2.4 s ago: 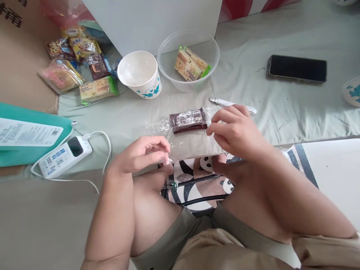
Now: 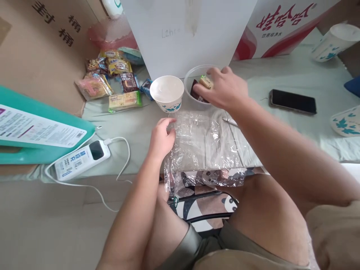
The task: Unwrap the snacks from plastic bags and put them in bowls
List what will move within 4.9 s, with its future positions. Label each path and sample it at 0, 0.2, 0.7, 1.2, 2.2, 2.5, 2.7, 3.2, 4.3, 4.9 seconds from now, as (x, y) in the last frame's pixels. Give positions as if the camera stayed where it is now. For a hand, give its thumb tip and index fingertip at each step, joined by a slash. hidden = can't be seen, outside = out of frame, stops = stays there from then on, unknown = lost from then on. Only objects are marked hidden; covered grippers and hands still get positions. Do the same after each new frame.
clear plastic wrap sheet: (205, 149) (201, 150) (194, 144) (182, 159) (201, 140) (204, 142) (201, 133) (203, 126) (203, 129) (203, 134)
left hand: (172, 130)/(178, 121) (172, 129)/(177, 121) (167, 131)/(161, 113) (143, 138)/(134, 124) (169, 122)/(158, 110) (172, 123)/(168, 125) (165, 115)/(159, 117) (168, 125)/(165, 118) (168, 132)/(165, 130) (172, 131)/(169, 127)
right hand: (201, 86)/(209, 77) (228, 112)/(228, 105) (221, 129)/(230, 110) (212, 143)/(209, 138) (237, 121)/(233, 120) (241, 121)/(237, 121) (239, 121)/(233, 114) (227, 125)/(229, 125) (246, 116)/(246, 120) (237, 118)/(235, 115)

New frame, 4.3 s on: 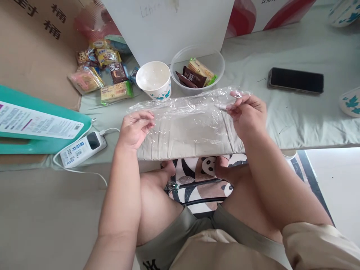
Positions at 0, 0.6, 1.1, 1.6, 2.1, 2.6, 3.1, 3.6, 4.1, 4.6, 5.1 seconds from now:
clear plastic wrap sheet: (188, 116) (189, 122) (182, 127) (182, 125) (186, 126) (185, 138) (185, 144) (183, 138) (190, 118) (186, 117) (189, 122)
left hand: (152, 121)/(149, 119) (157, 120)/(155, 117) (152, 116)/(154, 115) (154, 120)/(153, 112) (157, 126)/(155, 108) (171, 138)/(172, 114) (164, 123)/(155, 100) (168, 122)/(158, 99) (186, 123)/(177, 107) (175, 120)/(164, 104) (175, 127)/(178, 124)
right hand: (234, 100)/(235, 105) (225, 103)/(224, 100) (205, 126)/(200, 118) (201, 144)/(195, 147) (202, 143)/(196, 144) (199, 135)/(194, 118) (200, 144)/(195, 133) (199, 137)/(205, 139) (199, 121)/(202, 124) (206, 118)/(207, 109) (207, 125)/(203, 125)

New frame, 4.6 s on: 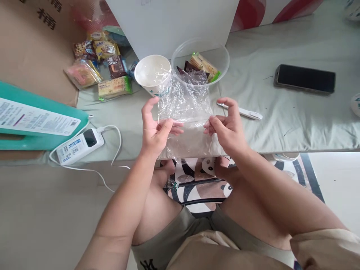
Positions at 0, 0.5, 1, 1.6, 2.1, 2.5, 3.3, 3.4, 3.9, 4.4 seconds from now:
clear plastic wrap sheet: (187, 116) (190, 121) (188, 134) (189, 125) (192, 131) (189, 128) (197, 128) (201, 122) (206, 116) (202, 125)
white paper cup with teal print: (154, 74) (154, 74) (154, 74) (154, 74) (154, 74) (154, 74) (154, 74) (154, 74) (163, 94) (174, 123)
left hand: (175, 119)/(163, 102) (175, 126)/(178, 123) (169, 118)/(168, 123) (182, 127)/(178, 123) (168, 120)/(171, 128) (171, 124)/(170, 118) (184, 118)/(183, 111) (170, 108)/(166, 97) (152, 117)/(153, 115) (164, 120)/(160, 116)
right hand: (208, 117)/(209, 108) (208, 124)/(204, 124) (209, 122)/(208, 116) (200, 127)/(204, 124) (213, 120)/(207, 129) (199, 132)/(203, 130) (197, 130)/(204, 129) (200, 123)/(207, 123) (204, 118)/(209, 120) (203, 128)/(205, 127)

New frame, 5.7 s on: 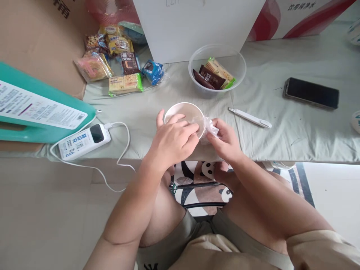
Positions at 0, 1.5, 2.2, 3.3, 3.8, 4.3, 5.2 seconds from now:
clear plastic wrap sheet: (210, 127) (224, 114) (191, 115) hidden hidden hidden hidden
white paper cup with teal print: (185, 123) (187, 122) (186, 119) hidden (177, 63) (181, 60) (181, 60)
blue cookie packets: (153, 72) (153, 72) (153, 72) (153, 72) (153, 72) (144, 74) (199, 111)
clear plastic wrap sheet: (155, 73) (155, 73) (155, 73) (155, 73) (155, 73) (144, 76) (203, 115)
left hand: (191, 133)/(197, 140) (193, 130)/(197, 135) (174, 121)/(178, 112) (141, 106)/(151, 104) (145, 109)/(151, 113) (142, 107)/(148, 112) (193, 102)/(192, 100)
right hand: (203, 133)/(208, 134) (227, 118)/(226, 120) (203, 118)/(193, 116) unknown

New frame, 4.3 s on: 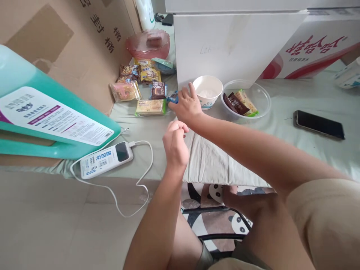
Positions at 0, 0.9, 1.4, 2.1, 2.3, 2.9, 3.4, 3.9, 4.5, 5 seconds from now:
blue cookie packets: (173, 98) (227, 135) (217, 134) (226, 135) (214, 128) (225, 145) (227, 146) (227, 147) (223, 144) (238, 142)
clear plastic wrap sheet: (173, 100) (231, 139) (221, 137) (229, 142) (218, 133) (231, 150) (230, 150) (223, 142) (216, 141) (224, 135)
white utility knife: (277, 145) (277, 145) (267, 140) (249, 156) (241, 159) (271, 137) (278, 141) stops
left hand: (181, 129)/(186, 135) (227, 128)/(221, 124) (220, 119)/(225, 126) (235, 145)/(227, 123) (222, 133)/(214, 117) (229, 150)/(227, 137) (235, 149)/(231, 146) (223, 130)/(221, 135) (198, 128)/(195, 129) (201, 132)/(191, 119)
right hand: (176, 110)/(174, 108) (255, 145)/(250, 131) (262, 141)/(255, 138) (239, 153)/(239, 164) (234, 160)/(238, 171) (262, 138)/(255, 133) (241, 156)/(234, 147) (250, 146)/(247, 141) (247, 147)/(242, 147) (270, 142)/(263, 135)

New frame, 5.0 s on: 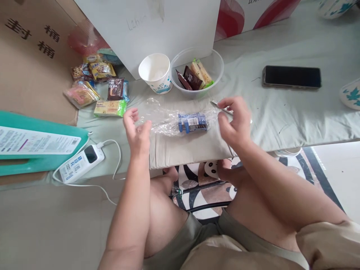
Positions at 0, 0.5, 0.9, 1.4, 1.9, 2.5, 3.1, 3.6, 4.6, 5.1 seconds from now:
blue cookie packets: (192, 123) (191, 126) (186, 127) (194, 126) (193, 133) (191, 131) (209, 117) (209, 52) (195, 69) (195, 69)
clear plastic wrap sheet: (175, 120) (176, 128) (170, 124) (175, 138) (159, 133) (149, 134) (165, 131) (175, 135) (183, 138) (189, 127)
left hand: (151, 122)/(139, 111) (157, 111)/(154, 126) (132, 112)/(133, 119) (160, 116)/(161, 128) (120, 111)/(132, 107) (95, 115)/(97, 123) (119, 113)/(117, 123) (132, 107)/(131, 118) (150, 116)/(148, 121) (166, 121)/(163, 123)
right hand: (220, 116)/(212, 110) (197, 132)/(181, 124) (197, 136)/(181, 131) (196, 128)/(199, 112) (189, 139)/(193, 116) (192, 128)/(196, 120) (211, 113)/(213, 106) (204, 39)/(205, 32) (206, 112)/(207, 127) (228, 94)/(226, 108)

